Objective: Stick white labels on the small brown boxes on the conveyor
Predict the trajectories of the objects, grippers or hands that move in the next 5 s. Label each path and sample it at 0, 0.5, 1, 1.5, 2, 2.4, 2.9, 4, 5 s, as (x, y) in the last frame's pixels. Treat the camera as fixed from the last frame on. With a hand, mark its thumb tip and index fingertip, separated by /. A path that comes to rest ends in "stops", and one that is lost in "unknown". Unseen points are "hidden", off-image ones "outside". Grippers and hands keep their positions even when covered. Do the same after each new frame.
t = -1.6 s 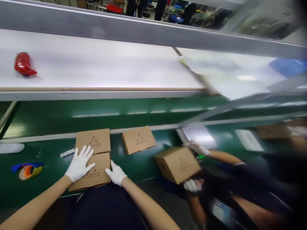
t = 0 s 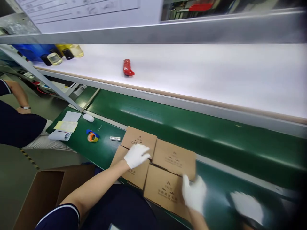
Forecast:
roll of white labels: (115, 139) (116, 138) (91, 141) (82, 143) (83, 145) (82, 148) (85, 153) (89, 146) (94, 141)
left hand: (146, 155)/(146, 149) (114, 141)/(116, 136) (89, 146)/(93, 137) (77, 148)/(84, 133) (79, 146)/(81, 134) (78, 148)/(80, 139) (79, 151)/(82, 148) (87, 148)/(94, 137) (95, 145)/(99, 142)
right hand: (185, 174)/(191, 174) (133, 170)/(147, 167) (89, 143)/(91, 140) (81, 146)/(78, 143) (79, 148)/(82, 146) (82, 142)/(85, 143) (90, 146)/(90, 144) (88, 149)/(88, 148) (99, 140)/(96, 140)

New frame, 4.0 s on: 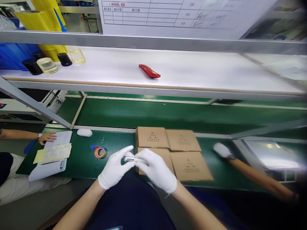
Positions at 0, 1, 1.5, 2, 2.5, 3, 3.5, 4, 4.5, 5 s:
roll of white labels: (132, 159) (132, 148) (140, 146) (140, 151) (139, 152) (139, 151) (148, 153) (148, 165) (148, 172) (150, 170)
left hand: (134, 162)/(133, 147) (137, 155)/(137, 152) (139, 149)/(138, 148) (140, 150)/(138, 154) (138, 151)/(137, 154) (138, 150)/(137, 154) (145, 156)/(142, 150) (145, 166)/(145, 163) (143, 169)/(146, 172) (144, 168)/(144, 169)
right hand: (137, 161)/(135, 161) (139, 148)/(137, 149) (149, 141)/(148, 143) (153, 132)/(151, 134) (152, 133)/(150, 135) (150, 133)/(152, 134) (151, 160)/(149, 153) (152, 168)/(150, 167) (151, 172)/(153, 173) (160, 170)/(157, 168)

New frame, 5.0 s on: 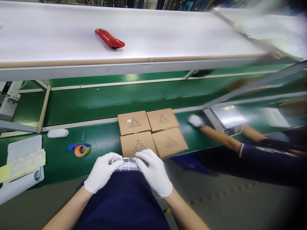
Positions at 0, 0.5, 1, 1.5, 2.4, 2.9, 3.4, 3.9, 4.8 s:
roll of white labels: (126, 164) (116, 166) (111, 164) (111, 162) (144, 151) (166, 142) (158, 140) (158, 139) (182, 146)
small white label: hidden (142, 148) (132, 144) stops
left hand: (122, 161)/(123, 161) (116, 161)/(116, 163) (110, 160)/(110, 162) (111, 157)/(111, 160) (143, 151)/(143, 151) (159, 138)/(159, 142) (152, 136)/(151, 141) (152, 135)/(150, 140) (183, 149)/(181, 146)
right hand: (138, 158)/(135, 157) (144, 148)/(144, 151) (135, 142)/(135, 145) (135, 143)/(134, 145) (150, 149)/(146, 148) (173, 127)/(172, 129) (163, 117)/(161, 118) (161, 117)/(160, 119) (181, 144)/(178, 143)

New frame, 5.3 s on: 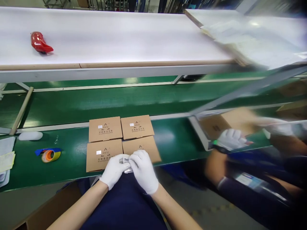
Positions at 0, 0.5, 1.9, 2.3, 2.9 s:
roll of white labels: (127, 164) (103, 163) (86, 163) (73, 144) (73, 141)
left hand: (132, 163)/(134, 160) (102, 162)/(103, 157) (84, 163)/(86, 159) (73, 144)/(69, 142) (96, 149)/(88, 140)
right hand: (132, 159)/(130, 162) (143, 149)/(142, 153) (137, 147)/(142, 142) (142, 145)/(151, 136) (120, 153)/(118, 147)

